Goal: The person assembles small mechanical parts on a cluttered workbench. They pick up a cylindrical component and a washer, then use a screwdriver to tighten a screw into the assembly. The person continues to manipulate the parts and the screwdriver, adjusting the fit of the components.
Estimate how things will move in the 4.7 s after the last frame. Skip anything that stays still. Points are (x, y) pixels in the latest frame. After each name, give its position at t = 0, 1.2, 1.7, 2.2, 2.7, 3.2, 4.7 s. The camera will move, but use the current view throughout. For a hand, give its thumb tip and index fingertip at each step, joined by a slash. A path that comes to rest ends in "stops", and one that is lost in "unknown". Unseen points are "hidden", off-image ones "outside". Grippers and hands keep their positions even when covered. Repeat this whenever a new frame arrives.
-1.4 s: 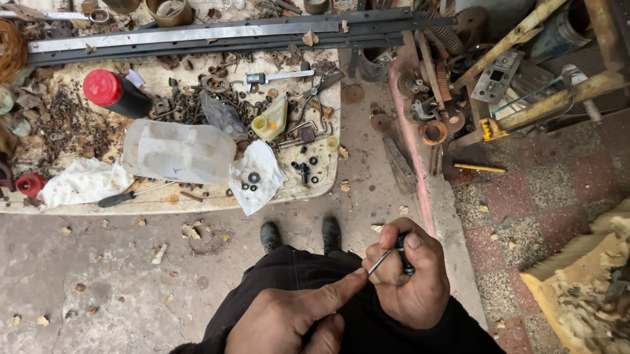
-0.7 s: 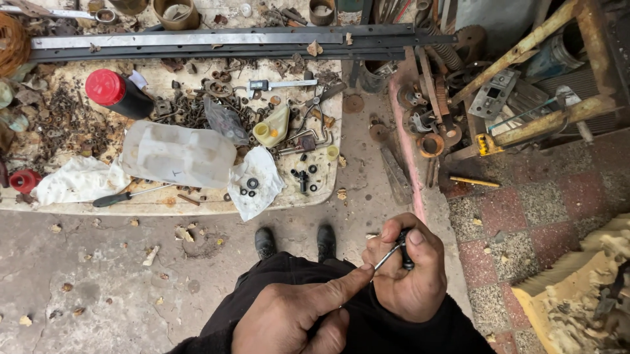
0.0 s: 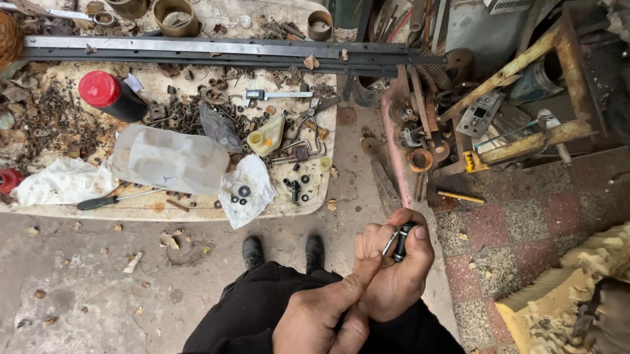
screwdriver with black and orange handle: (381, 258) (327, 253) (332, 259) (323, 262) (324, 269) (321, 270) (297, 277)
black cylindrical piston: (402, 243) (390, 259) (387, 286) (379, 291) (378, 293) (375, 298) (349, 287)
small black rubber ring seal: (407, 228) (386, 244) (387, 271) (377, 274) (375, 277) (373, 283) hidden
left hand: (350, 311)/(374, 258) (362, 270)/(346, 272) (377, 276)/(372, 274) (364, 272)/(360, 285) (364, 272)/(352, 282) (361, 277)/(348, 278) (338, 273)/(341, 275)
right hand: (422, 231)/(395, 223) (407, 247)/(375, 229) (409, 275)/(377, 259) (402, 279)/(363, 265) (399, 278)/(361, 268) (393, 284)/(358, 278) (343, 308)/(348, 238)

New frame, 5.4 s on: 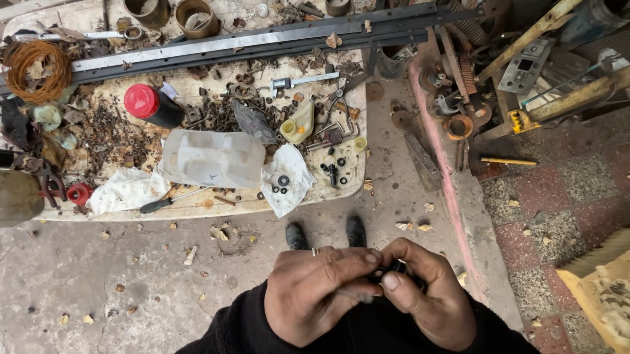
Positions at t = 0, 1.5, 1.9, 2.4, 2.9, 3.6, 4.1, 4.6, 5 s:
screwdriver with black and orange handle: hidden (313, 198) (309, 196) (298, 202) (300, 172) (306, 183) stops
black cylindrical piston: (402, 272) (364, 226) (370, 230) (370, 234) (365, 233) (370, 232) (369, 229) (378, 245) (373, 278)
left hand: (374, 291)/(372, 265) (332, 211)/(331, 213) (319, 203)/(318, 204) (307, 209)/(304, 210) (301, 198)/(294, 183) (332, 200)/(332, 192) (358, 215)/(357, 198) (365, 239)/(363, 225) (355, 281)/(364, 262)
right hand: (387, 281)/(380, 271) (352, 224)/(353, 223) (359, 228)/(359, 229) (358, 231)/(359, 231) (353, 231)/(354, 230) (378, 219)/(361, 230) (377, 220)/(360, 221) (381, 250)/(371, 222) (376, 292)/(367, 253)

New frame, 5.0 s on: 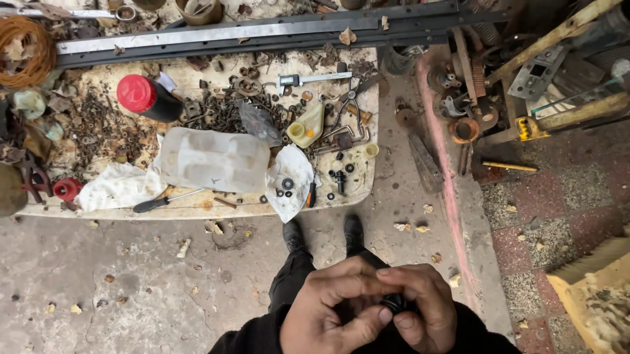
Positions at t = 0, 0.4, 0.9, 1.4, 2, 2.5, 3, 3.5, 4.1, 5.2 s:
black cylindrical piston: (397, 304) outside (400, 289) (380, 276) (388, 276) (395, 277) (397, 287) (391, 300) (383, 302) (377, 303)
small black rubber ring seal: hidden hidden (395, 339) (370, 300) (382, 297) (394, 295) (402, 304) (397, 319) (383, 326) (382, 328)
left hand: (384, 317)/(393, 294) outside (383, 311)/(388, 294) (368, 284)/(376, 268) (378, 291)/(381, 272) (387, 296)/(388, 277) (384, 295)/(381, 288) (375, 296)/(379, 292) (377, 332)/(378, 292) (375, 327)/(372, 293)
right hand: (400, 321)/(389, 274) (433, 305)/(417, 299) (427, 267)/(397, 275) (395, 267)/(385, 265) (385, 278)/(390, 269) (410, 273)/(385, 252) (415, 279)/(380, 264) (410, 301)/(388, 294) (405, 293)/(393, 285) (386, 293)/(393, 294)

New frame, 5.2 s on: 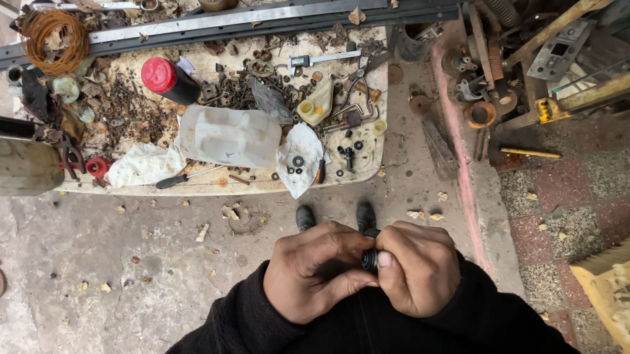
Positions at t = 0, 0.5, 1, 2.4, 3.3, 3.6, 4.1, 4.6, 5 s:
black cylindrical piston: (373, 261) (376, 267) (387, 261) (392, 245) (395, 251) (395, 250) (387, 248) (387, 259) (379, 260)
small black rubber ring seal: (368, 261) (372, 267) (386, 261) (387, 233) (392, 240) (393, 239) (383, 238) (383, 251) (378, 252)
left hand: (370, 281)/(368, 249) (370, 288)/(372, 258) (368, 280)/(373, 251) (361, 257)/(353, 240) (372, 275)/(362, 255) (369, 271)/(365, 250) (341, 253)/(349, 235) (259, 217)/(259, 212) (346, 176)/(345, 177)
right hand: (383, 251)/(390, 255) (389, 261)/(390, 261) (403, 250)/(380, 254) (405, 227)/(385, 249) (411, 237)/(388, 252) (410, 238)/(388, 248) (398, 231)/(386, 258) (388, 247)/(389, 265) (384, 248)/(377, 266)

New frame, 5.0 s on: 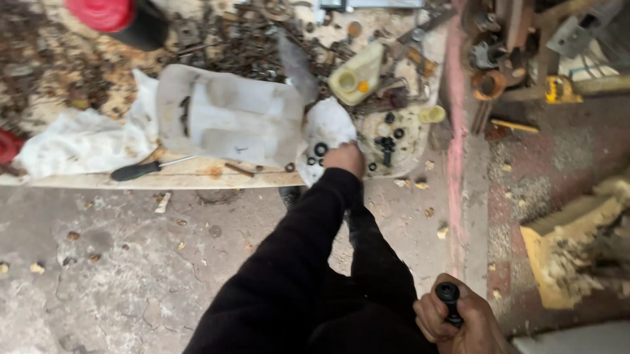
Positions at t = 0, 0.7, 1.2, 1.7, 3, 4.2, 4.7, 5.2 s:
screwdriver with black and orange handle: (354, 169) (352, 185) outside outside outside outside outside outside
black cylindrical piston: (450, 303) (465, 300) outside outside outside outside outside outside
small black rubber ring seal: (447, 292) (462, 288) (515, 343) outside outside outside outside outside
left hand: (355, 151)/(352, 150) (356, 183)/(340, 182) outside outside outside outside outside outside
right hand: (457, 290)/(446, 308) (478, 285)/(461, 311) (532, 349)/outside outside outside outside outside outside

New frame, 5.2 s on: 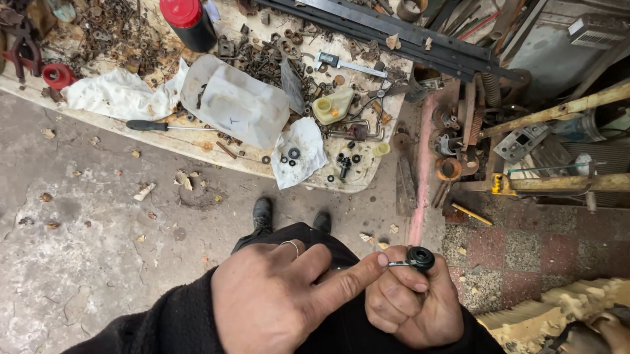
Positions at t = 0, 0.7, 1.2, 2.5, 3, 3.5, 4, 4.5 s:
screwdriver with black and orange handle: (345, 267) (338, 241) (341, 248) (329, 265) (316, 292) (305, 303) (295, 299) (290, 306)
black cylindrical piston: (420, 263) (408, 250) (410, 261) (417, 309) outside outside outside outside
small black rubber ring seal: (420, 259) (406, 238) (410, 250) (417, 308) outside outside outside outside
left hand: (329, 313)/(384, 252) (311, 279)/(368, 225) (313, 302)/(367, 236) (302, 300)/(356, 245) (345, 346)/(338, 317) outside/(329, 327) outside/(316, 338) outside/(322, 344)
right hand: (429, 250)/(422, 289) (417, 233)/(413, 268) (410, 245)/(415, 285) (427, 283)/(422, 327) (391, 347)/(396, 342) outside/(397, 352) outside/(394, 353) outside

